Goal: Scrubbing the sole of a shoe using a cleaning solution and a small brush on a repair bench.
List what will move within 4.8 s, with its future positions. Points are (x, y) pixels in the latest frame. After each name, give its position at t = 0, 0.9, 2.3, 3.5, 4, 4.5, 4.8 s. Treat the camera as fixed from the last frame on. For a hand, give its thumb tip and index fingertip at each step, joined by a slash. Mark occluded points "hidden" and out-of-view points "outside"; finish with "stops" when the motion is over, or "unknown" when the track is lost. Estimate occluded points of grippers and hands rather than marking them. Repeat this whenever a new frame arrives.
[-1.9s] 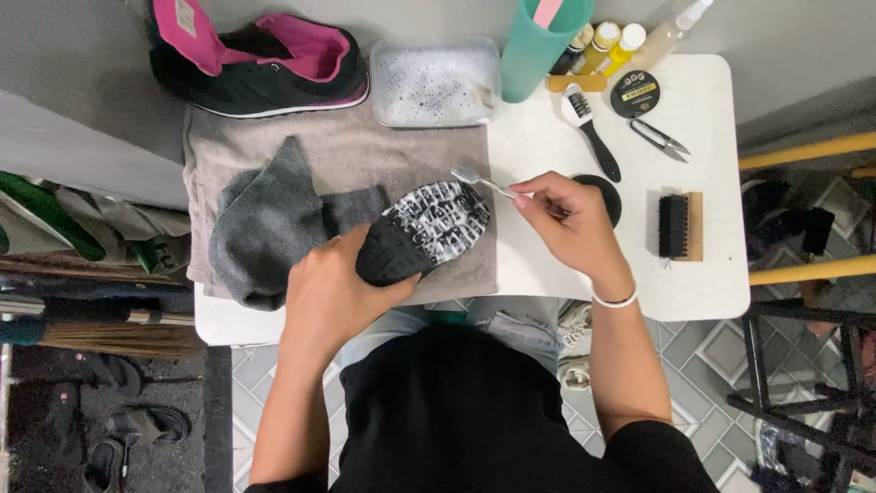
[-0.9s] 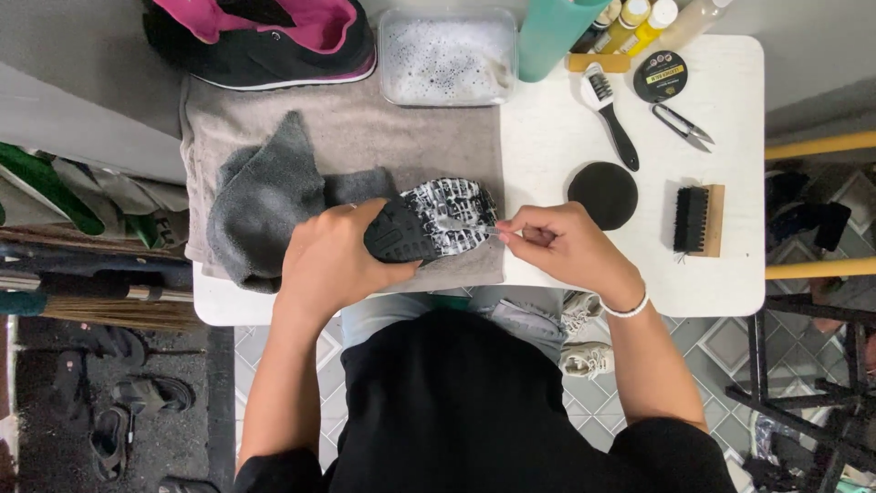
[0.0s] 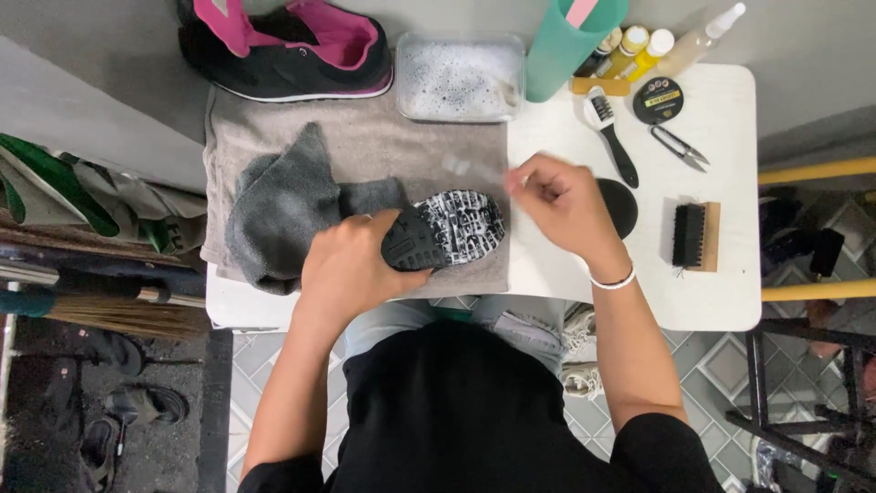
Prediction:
white toothbrush: (498, 178) (507, 197) (512, 236) (552, 155) (520, 153) (500, 190) (487, 223)
right hand: (513, 186)/(509, 184) (521, 199)/(515, 200) (524, 249)/(522, 252) (570, 174)/(562, 167) (533, 173)/(526, 169) (516, 198)/(512, 194) (498, 237)/(496, 239)

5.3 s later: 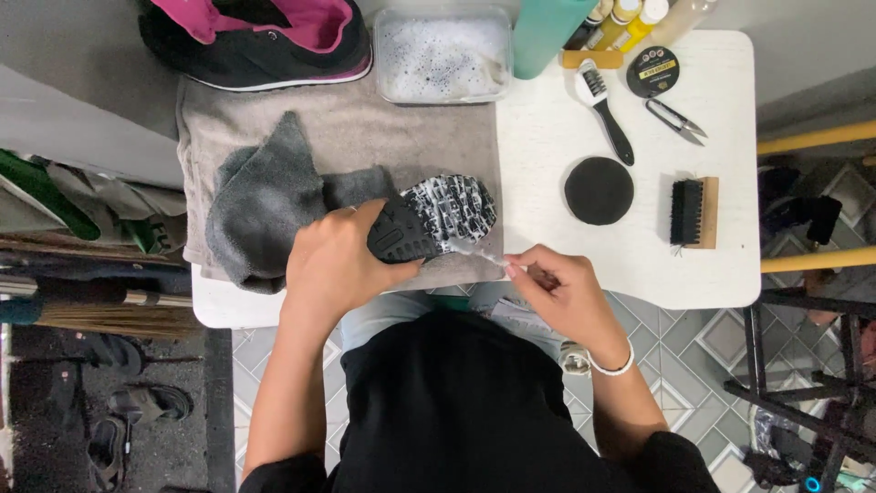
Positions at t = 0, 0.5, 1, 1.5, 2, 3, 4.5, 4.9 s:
white toothbrush: (498, 259) (478, 239) (467, 202) (470, 235) (488, 226) (488, 129) (509, 230) (524, 231)
right hand: (509, 273)/(508, 275) (490, 253)/(493, 260) (480, 214)/(480, 220) (485, 248)/(487, 255) (505, 239)/(500, 241) (504, 147)/(495, 136) (522, 245)/(519, 252) (539, 246)/(533, 246)

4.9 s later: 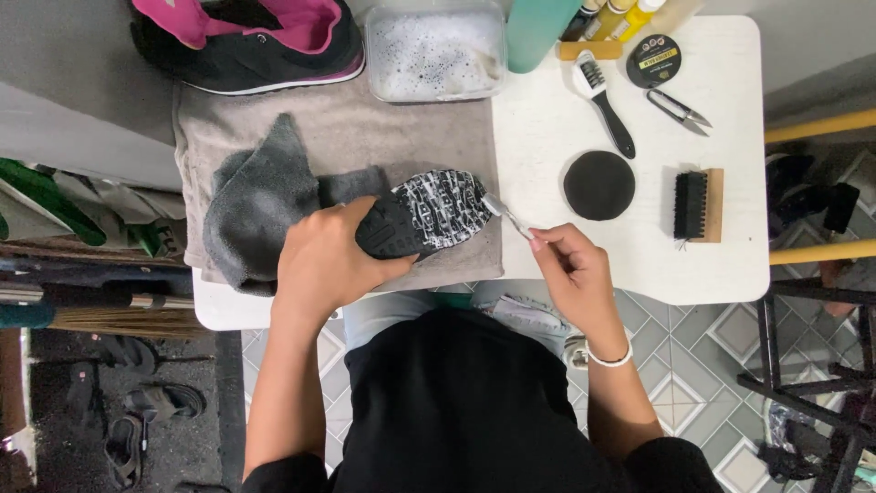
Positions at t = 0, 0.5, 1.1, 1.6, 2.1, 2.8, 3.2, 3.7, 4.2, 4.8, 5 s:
white toothbrush: (521, 229) (510, 252) (516, 263) (526, 253) (495, 105) (518, 222) (501, 249) (487, 272) (483, 214) (478, 235) (488, 205)
right hand: (537, 243)/(531, 244) (527, 270)/(523, 270) (535, 278)/(531, 280) (544, 268)/(536, 267) (518, 123)/(504, 116) (533, 240)/(525, 232) (516, 271)/(511, 276) (503, 296)/(501, 301) (498, 227)/(493, 228) (498, 257)/(494, 259) (507, 223)/(498, 224)

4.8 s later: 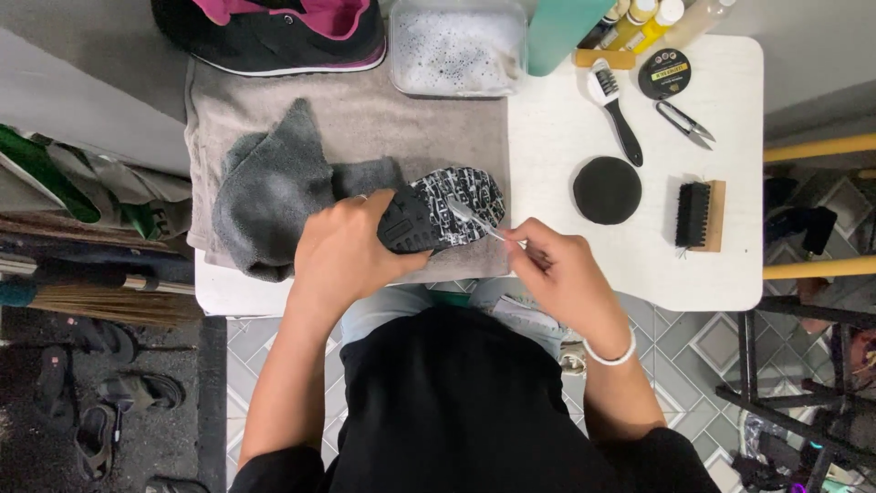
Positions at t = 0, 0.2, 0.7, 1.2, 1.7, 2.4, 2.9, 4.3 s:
white toothbrush: (491, 230) (503, 200) (494, 238) (511, 242) (500, 273) (513, 256) (511, 259) (510, 116)
right hand: (511, 252)/(506, 254) (521, 219)/(513, 220) (512, 259)/(508, 263) (531, 262)/(520, 259) (522, 290)/(513, 295) (537, 278)/(529, 276) (533, 280)/(527, 282) (530, 134)/(519, 124)

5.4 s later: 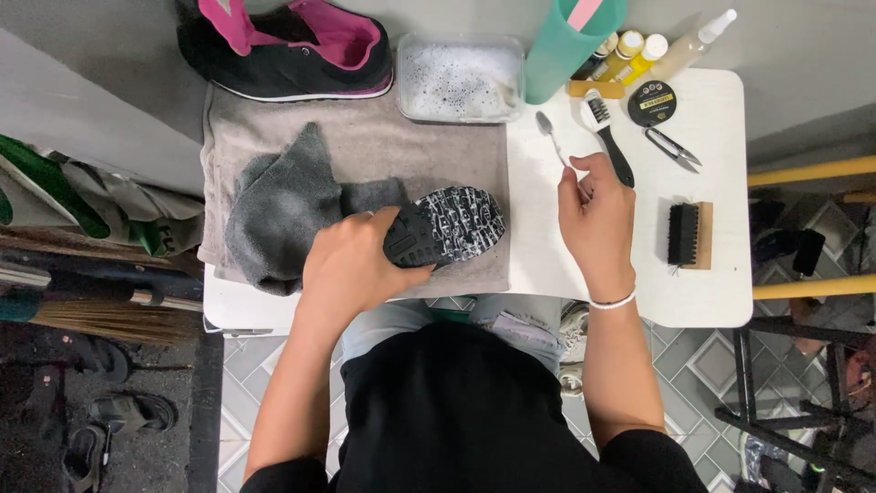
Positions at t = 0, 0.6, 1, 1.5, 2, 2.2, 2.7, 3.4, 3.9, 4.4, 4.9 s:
white toothbrush: (563, 157) (493, 148) (545, 147) (510, 146) (552, 140) (550, 143) (524, 156) (518, 194) (515, 264) (511, 249) (488, 270)
right hand: (575, 175)/(570, 171) (501, 165)/(497, 161) (560, 167)/(555, 161) (524, 163)/(519, 161) (567, 153)/(561, 151) (562, 153)/(556, 153) (529, 169)/(524, 162) (533, 211)/(526, 200) (527, 281)/(521, 286) (524, 269)/(518, 278) (502, 289)/(497, 298)

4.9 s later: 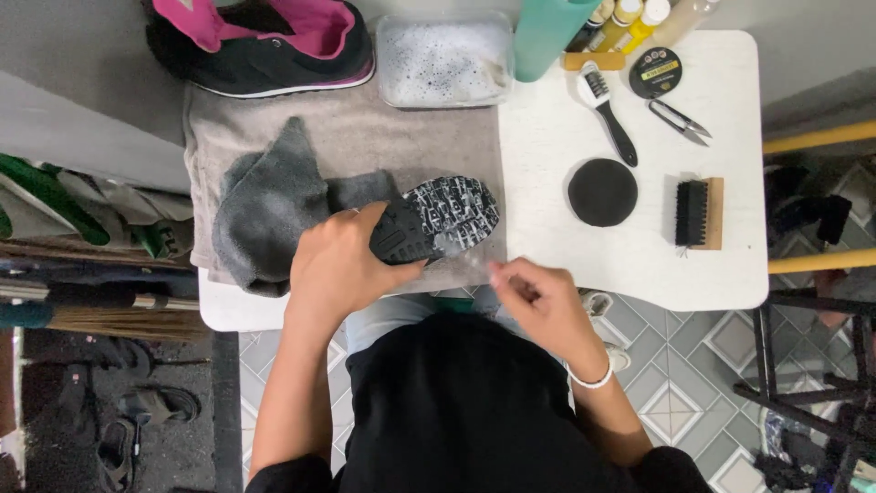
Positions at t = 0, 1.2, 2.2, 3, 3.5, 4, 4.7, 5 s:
black shoe with soapy treaded sole: (430, 220) (428, 221) (434, 221) (435, 223) (433, 233) (425, 246) stops
white toothbrush: (482, 264) (496, 241) (524, 229) (494, 223) (500, 230) (479, 248) (473, 242) (483, 242)
left hand: (429, 269)/(383, 211) (428, 270)/(382, 210) (428, 269)/(382, 208) (432, 272)/(384, 214) (424, 283)/(388, 218) (405, 285)/(391, 216) stops
right hand: (497, 284)/(492, 294) (513, 258)/(507, 262) (533, 246)/(527, 249) (505, 237)/(507, 239) (514, 243)/(517, 246) (494, 255)/(497, 258) (489, 252)/(492, 255) (504, 252)/(506, 253)

